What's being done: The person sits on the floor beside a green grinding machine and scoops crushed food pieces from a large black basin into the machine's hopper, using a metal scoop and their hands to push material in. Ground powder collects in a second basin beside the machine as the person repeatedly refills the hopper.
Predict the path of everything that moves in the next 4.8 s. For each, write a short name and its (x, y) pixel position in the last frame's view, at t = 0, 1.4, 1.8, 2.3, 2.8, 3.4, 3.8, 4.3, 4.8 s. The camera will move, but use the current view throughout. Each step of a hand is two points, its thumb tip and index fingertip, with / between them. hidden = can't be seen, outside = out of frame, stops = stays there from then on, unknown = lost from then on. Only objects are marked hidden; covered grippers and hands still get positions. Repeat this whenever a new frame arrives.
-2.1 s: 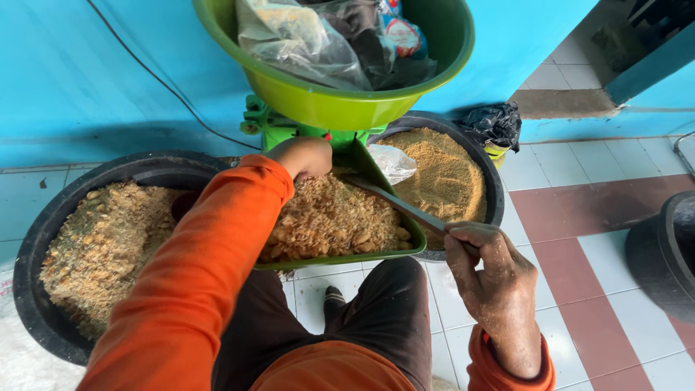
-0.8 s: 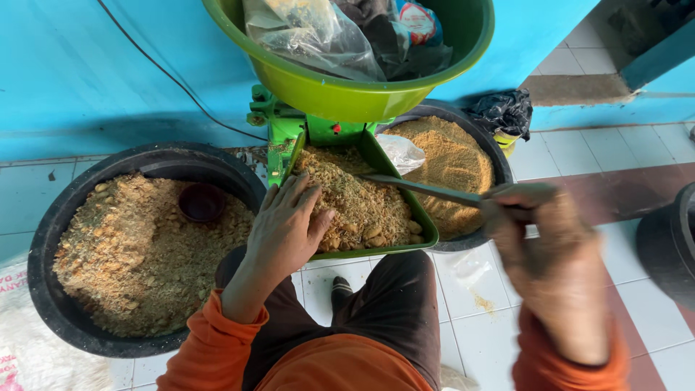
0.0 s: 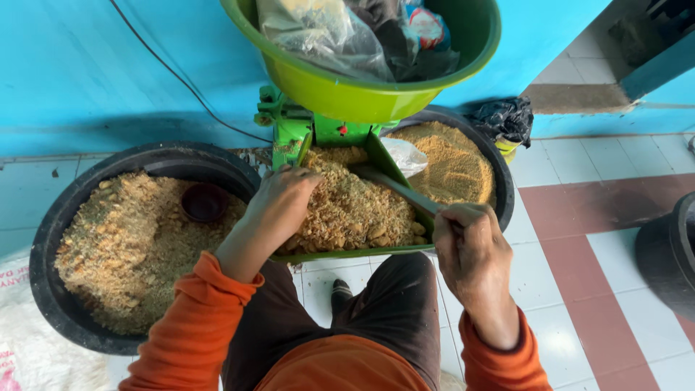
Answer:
long flat stick: (406, 193) (388, 184) (386, 180) (394, 182) (422, 202) (377, 181) (390, 186) (391, 191) (401, 201)
left hand: (297, 193)/(313, 183) (321, 181)/(315, 170) (319, 211)/(312, 187) (303, 161)/(314, 165) (325, 137)/(326, 140) (316, 165)/(316, 154) (333, 161)/(332, 159) (312, 197)/(309, 178) (325, 212)/(318, 187)
right hand: (442, 218)/(453, 215) (410, 210)/(419, 205) (405, 207)/(410, 198) (417, 207)/(422, 200) (463, 231)/(470, 221) (397, 209)/(400, 200) (411, 214)/(414, 206) (413, 218)/(416, 209) (448, 241)/(452, 233)

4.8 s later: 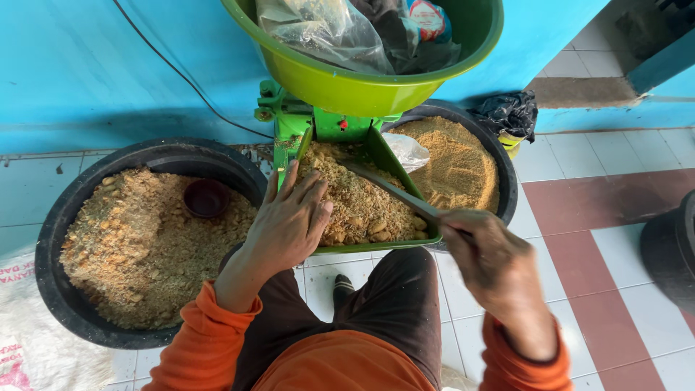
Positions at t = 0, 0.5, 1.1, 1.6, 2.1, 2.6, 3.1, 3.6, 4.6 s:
long flat stick: (402, 195) (445, 204) (429, 231) (434, 231) (428, 227) (426, 225) (427, 227) (424, 223) (425, 221)
left hand: (326, 207)/(319, 182) (344, 176)/(342, 162) (324, 234)/(329, 210) (336, 222)/(344, 222) (330, 219)/(328, 219) (347, 233)/(354, 232) (355, 229)/(340, 231) (348, 206)/(346, 204) (343, 215)/(337, 219)
right hand: (449, 236)/(453, 228) (522, 253)/(527, 249) (497, 295)/(504, 288) (499, 287)/(503, 285) (491, 281)/(494, 280) (488, 281)/(490, 280) (486, 278)/(488, 278) (488, 280)/(491, 278) (492, 277)/(496, 279)

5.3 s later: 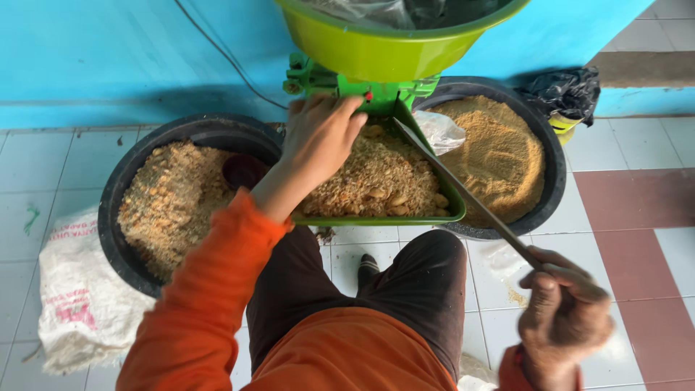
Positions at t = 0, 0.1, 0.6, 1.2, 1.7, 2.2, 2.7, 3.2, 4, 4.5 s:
long flat stick: (469, 198) (480, 199) (414, 165) (398, 159) (460, 162) (425, 163) (409, 164) (403, 146) (429, 163) (409, 162)
left hand: (359, 120)/(355, 105) (353, 145)/(345, 133) (352, 182)/(339, 156) (358, 183)/(340, 155) (352, 184)/(344, 166) (344, 181)/(344, 169) (343, 182)/(339, 165) (346, 163)/(343, 151) (360, 126)/(334, 150) (344, 175)/(335, 156)
right hand: (539, 272)/(552, 271) (554, 268)/(573, 267) (453, 200)/(467, 198) (420, 199)/(431, 196) (538, 197)/(558, 187) (454, 188)/(464, 185) (432, 193)/(443, 188) (447, 169)/(452, 166) (472, 199)/(477, 191) (428, 190)/(436, 184)

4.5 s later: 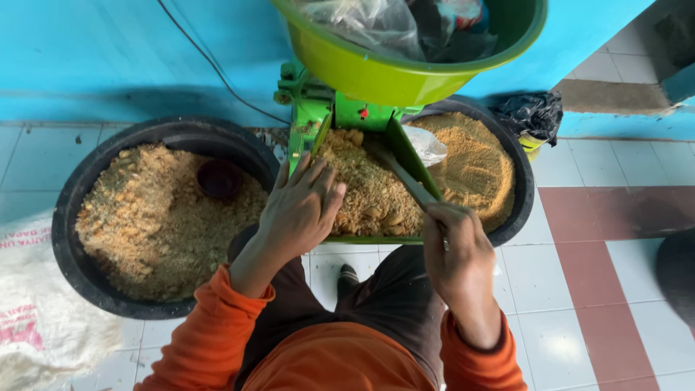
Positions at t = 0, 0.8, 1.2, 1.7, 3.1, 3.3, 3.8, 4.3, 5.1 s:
long flat stick: (408, 181) (410, 184) (398, 175) (406, 181) (384, 170) (380, 165) (388, 174) (395, 168) (398, 167)
left hand: (339, 190)/(328, 169) (344, 191)/(333, 173) (342, 193)/(333, 177) (341, 194)/(332, 178) (342, 193)/(331, 177) (342, 195)/(334, 181) (341, 194)/(332, 179) (343, 197)/(335, 177) (337, 202)/(339, 190)
right hand: (425, 208)/(434, 204) (434, 220)/(446, 219) (432, 216)/(441, 213) (428, 216)/(436, 211) (405, 205)/(413, 202) (392, 203)/(399, 196) (403, 205)/(408, 199) (406, 199)/(409, 191) (416, 207)/(423, 201)

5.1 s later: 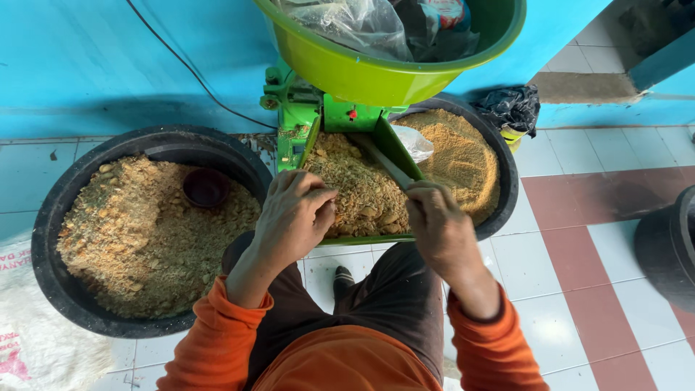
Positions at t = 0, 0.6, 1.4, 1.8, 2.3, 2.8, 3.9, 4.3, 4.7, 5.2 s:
long flat stick: (389, 166) (420, 176) (382, 173) (395, 181) (386, 177) (376, 173) (390, 166) (460, 195) (478, 212) (445, 192)
left hand: (330, 205)/(331, 193) (330, 200)/(329, 184) (330, 203)/(329, 185) (330, 204)/(328, 187) (328, 204)/(326, 187) (328, 204)/(325, 185) (328, 205)/(325, 188) (332, 200)/(330, 190) (346, 165)/(342, 173) (335, 148)/(336, 151)
right hand: (408, 205)/(415, 199) (463, 204)/(463, 194) (409, 207)/(408, 200) (447, 218)/(447, 208) (408, 216)/(407, 206) (395, 212)/(394, 200) (412, 202)/(413, 192) (522, 220)/(547, 219) (540, 234)/(556, 222) (468, 211)/(485, 202)

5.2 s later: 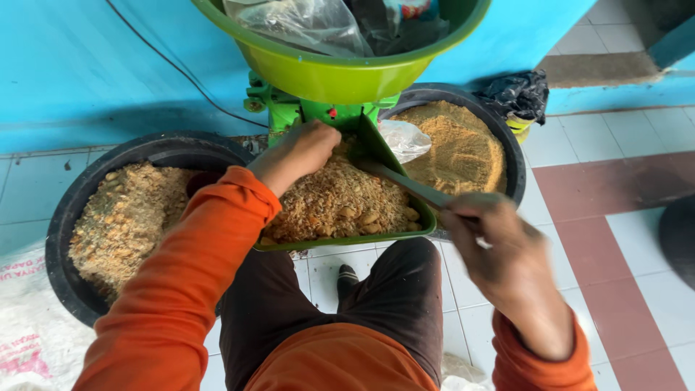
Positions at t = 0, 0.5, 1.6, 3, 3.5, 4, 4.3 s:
long flat stick: (415, 188) (382, 176) (370, 163) (404, 182) (389, 180) (387, 177) (370, 165)
left hand: (325, 146)/(326, 150) (296, 154)/(302, 143) (282, 220)/(287, 207) (316, 185)/(314, 172) (319, 201)/(311, 182) stops
right hand: (439, 206)/(454, 196) (407, 204)/(416, 199) (392, 192)/(394, 185) (437, 214)/(449, 207) (423, 220)/(434, 213) (414, 205)/(423, 200) (383, 198)/(385, 190)

